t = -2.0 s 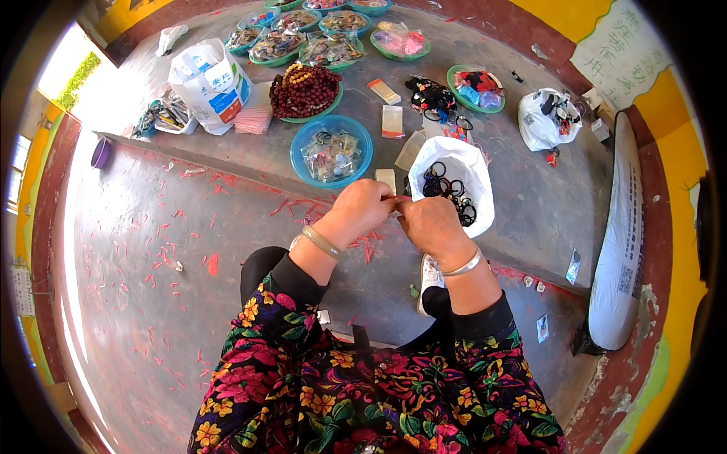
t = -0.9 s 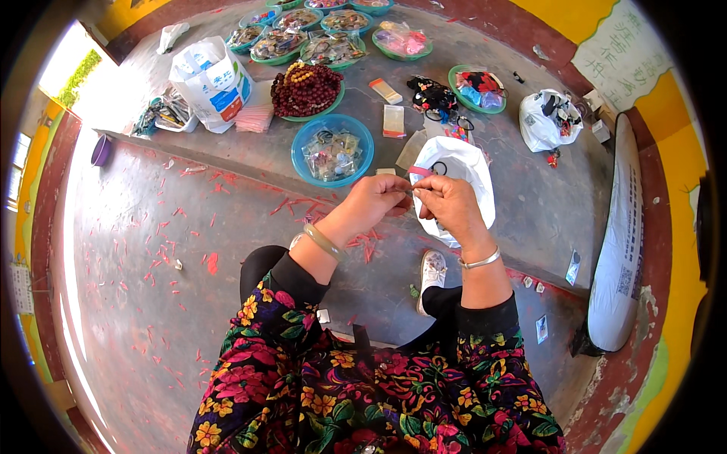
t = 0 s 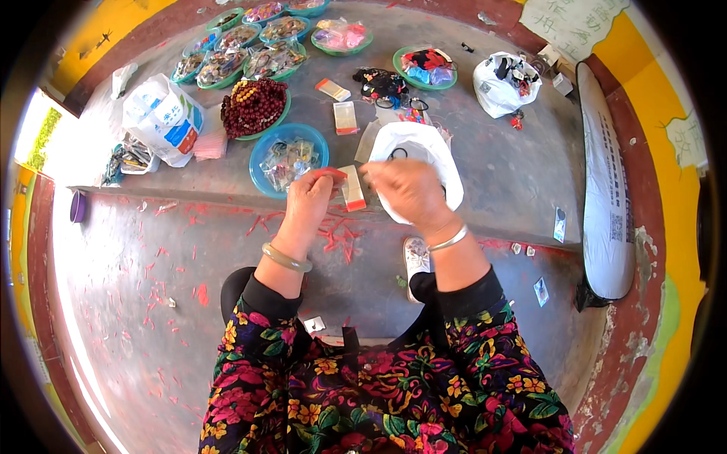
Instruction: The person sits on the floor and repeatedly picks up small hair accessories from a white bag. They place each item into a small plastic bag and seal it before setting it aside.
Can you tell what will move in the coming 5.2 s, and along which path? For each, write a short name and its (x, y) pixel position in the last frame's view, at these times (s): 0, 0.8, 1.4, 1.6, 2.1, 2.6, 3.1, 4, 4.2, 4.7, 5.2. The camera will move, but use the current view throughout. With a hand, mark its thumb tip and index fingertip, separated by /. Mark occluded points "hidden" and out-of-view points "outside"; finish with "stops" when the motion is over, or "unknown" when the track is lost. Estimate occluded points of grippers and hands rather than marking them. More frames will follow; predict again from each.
small clear plastic bag: (331, 178) (344, 180) (348, 180) (350, 181) (358, 181) (366, 185) (365, 188) (334, 175) (332, 173) (330, 172) (357, 181)
black hair tie with white bead: hidden hidden hidden (424, 165) (441, 146) (385, 149) (381, 162) (371, 169) (369, 164) (373, 174) (381, 167)
left hand: (327, 178)/(341, 177) (338, 180)/(350, 184) (342, 179)/(356, 184) (343, 184)/(356, 188) (352, 186)/(363, 188) (362, 188)/(377, 188) (362, 190)/(377, 186) (328, 166)/(352, 169) (322, 163)/(348, 165) (328, 167)/(348, 169) (353, 181)/(360, 184)
right hand: (375, 179)/(372, 174) (405, 194)/(403, 185) (417, 174)/(419, 174) (423, 158)/(423, 160) (456, 141)/(448, 140) (398, 144)/(398, 144) (398, 147)/(398, 147) (380, 161)/(377, 150) (381, 161)/(381, 153) (385, 169)/(378, 161) (381, 164)/(377, 160)

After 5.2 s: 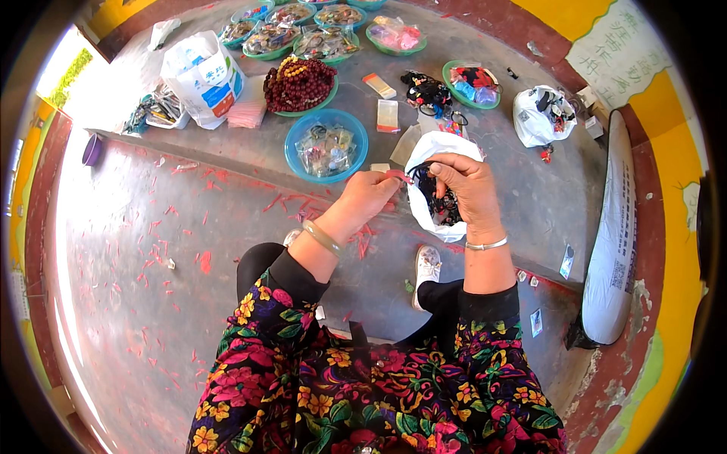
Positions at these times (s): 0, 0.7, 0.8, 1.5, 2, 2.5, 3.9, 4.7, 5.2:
small clear plastic bag: (400, 180) (404, 182) (405, 182) (405, 187) (405, 192) (405, 190) (405, 190) (406, 196) (406, 189)
black hair tie with white bead: (432, 171) (414, 179) (413, 180) (417, 186) (410, 189) (407, 190) (406, 193) (405, 202) (404, 193)
left hand: (397, 179)/(401, 184) (404, 189)/(406, 185) (407, 194)/(409, 188) (412, 197)/(417, 190) (413, 201)/(417, 190) (412, 199)/(417, 188) (412, 198)/(415, 191) (407, 180)/(418, 194) (400, 172)/(415, 178)
right hand: (433, 169)/(428, 164) (416, 182)/(416, 177) (415, 184)/(415, 180) (420, 184)/(422, 178) (415, 192)/(417, 185) (419, 187)/(418, 180) (419, 192)/(414, 180) (419, 192)/(416, 186) (425, 183)/(419, 172)

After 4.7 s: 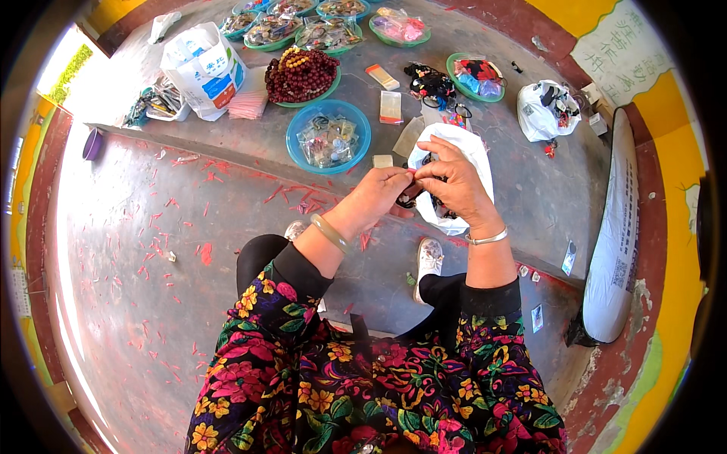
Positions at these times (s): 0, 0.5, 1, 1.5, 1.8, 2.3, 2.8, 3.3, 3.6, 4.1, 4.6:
small clear plastic bag: (409, 187) (409, 180) (407, 176) (408, 177) (408, 179) (412, 183) (405, 176) (408, 178) (404, 171) (408, 168) (410, 168)
black hair tie with white bead: (408, 194) (407, 185) (406, 182) (408, 183) (407, 185) (410, 198) (404, 181) (407, 186) (402, 178) (407, 173) (409, 176)
left hand: (410, 171)/(421, 186) (403, 163)/(418, 169) (399, 161)/(414, 161) (401, 162)/(416, 161) (403, 162)/(417, 161) (413, 173)/(426, 177) (401, 159)/(415, 158) (407, 165)/(421, 164) (398, 156)/(414, 156) (399, 155)/(413, 153) (397, 157)/(408, 158)
right hand: (422, 184)/(419, 177) (429, 175)/(422, 163) (424, 173)/(419, 159) (426, 173)/(415, 162) (426, 178)/(414, 169) (425, 192)/(411, 187) (429, 176)/(419, 164) (423, 185)/(417, 176) (430, 165)/(427, 150) (420, 164)/(419, 165) (423, 159)/(420, 163)

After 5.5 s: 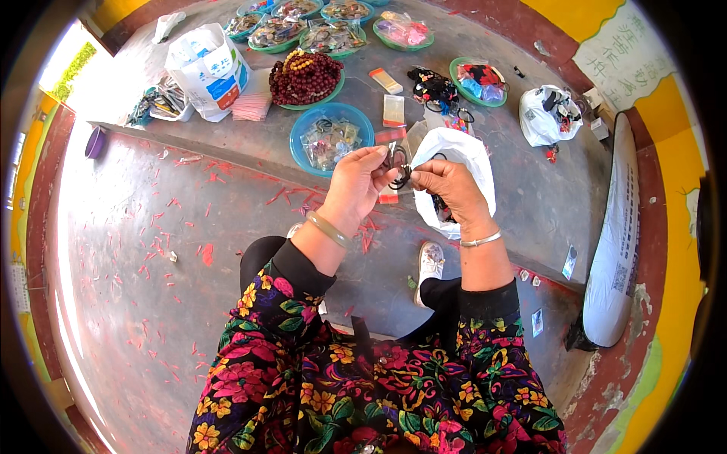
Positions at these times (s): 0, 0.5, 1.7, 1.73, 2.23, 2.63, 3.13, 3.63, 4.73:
small clear plastic bag: (395, 162) (395, 157) (412, 169) (412, 169) (405, 173) (410, 173) stops
black hair tie with white bead: (398, 167) (397, 165) (411, 177) (411, 177) (403, 182) (409, 179) hidden hidden hidden
left hand: (381, 148)/(389, 150) (379, 146)/(385, 147) (399, 160)/(408, 158) (399, 159)/(408, 158) (398, 159)/(408, 158) (406, 168)/(414, 161) (407, 174)/(415, 165) stops
right hand: (416, 172)/(414, 177) (414, 179)/(415, 183) (428, 159)/(423, 159) (428, 159)/(423, 159) (440, 154)/(441, 152) (421, 166)/(423, 161) (420, 171)/(422, 172) (422, 174)/(421, 170) (427, 169)/(427, 165)

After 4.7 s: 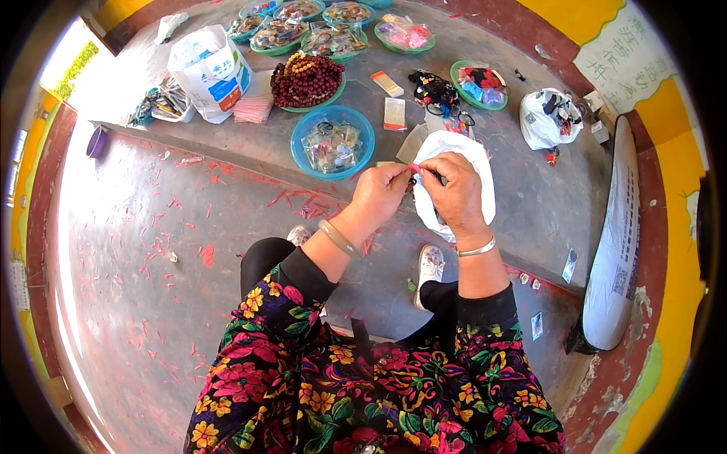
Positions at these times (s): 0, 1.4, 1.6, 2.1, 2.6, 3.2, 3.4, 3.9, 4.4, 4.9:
small clear plastic bag: (412, 177) (411, 179) (411, 179) (412, 180) (403, 171) (346, 141) (354, 145) (367, 150) (372, 152) (374, 153)
black hair tie with white bead: hidden hidden hidden hidden (403, 176) (346, 148) (354, 151) (366, 156) (371, 157) (373, 159)
red peel-off strip: hidden hidden hidden hidden (422, 165) (397, 194) (391, 200) hidden hidden hidden
left hand: (406, 174)/(411, 170) (408, 178)/(411, 173) (409, 181)/(412, 177) (410, 181)/(415, 177) (396, 160)/(406, 161) (335, 122)/(348, 122) (346, 127)/(357, 125) (359, 131)/(370, 133) (362, 134)/(373, 135) (365, 134)/(377, 138)
right hand: (426, 172)/(427, 168) (420, 175)/(423, 172) (420, 178)/(421, 175) (421, 177)/(423, 177) (435, 166)/(433, 166) (413, 190)/(412, 185) (405, 198)/(403, 194) (397, 214)/(396, 207) (402, 230)/(389, 222) (397, 225)/(382, 221)

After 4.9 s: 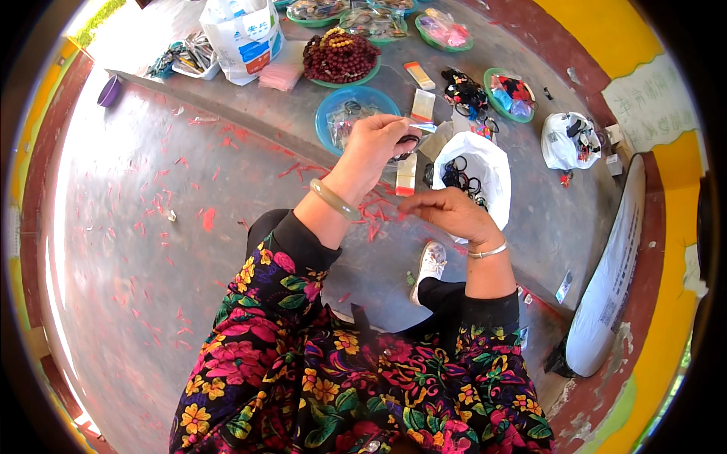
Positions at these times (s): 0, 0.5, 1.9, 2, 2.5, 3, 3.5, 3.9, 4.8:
small clear plastic bag: (409, 141) (412, 143) (431, 173) (432, 172) (436, 174) (435, 177) stops
black hair tie with white bead: (407, 146) (409, 149) (430, 176) (431, 176) (436, 178) (435, 183) stops
left hand: (404, 120)/(415, 126) (408, 124)/(416, 129) (430, 147)/(440, 151) (433, 151)/(442, 153) (435, 152)/(444, 153) (435, 157)/(441, 157) (435, 157)/(443, 157) (434, 153)/(442, 150) (430, 150)/(441, 150)
right hand: (420, 216)/(405, 210) (418, 210)/(407, 201) (453, 163)/(451, 161) (454, 163)/(452, 161) (456, 162)/(455, 160) (452, 165)/(450, 160) (453, 168)/(450, 157) (454, 167)/(451, 155) (455, 171)/(450, 163)

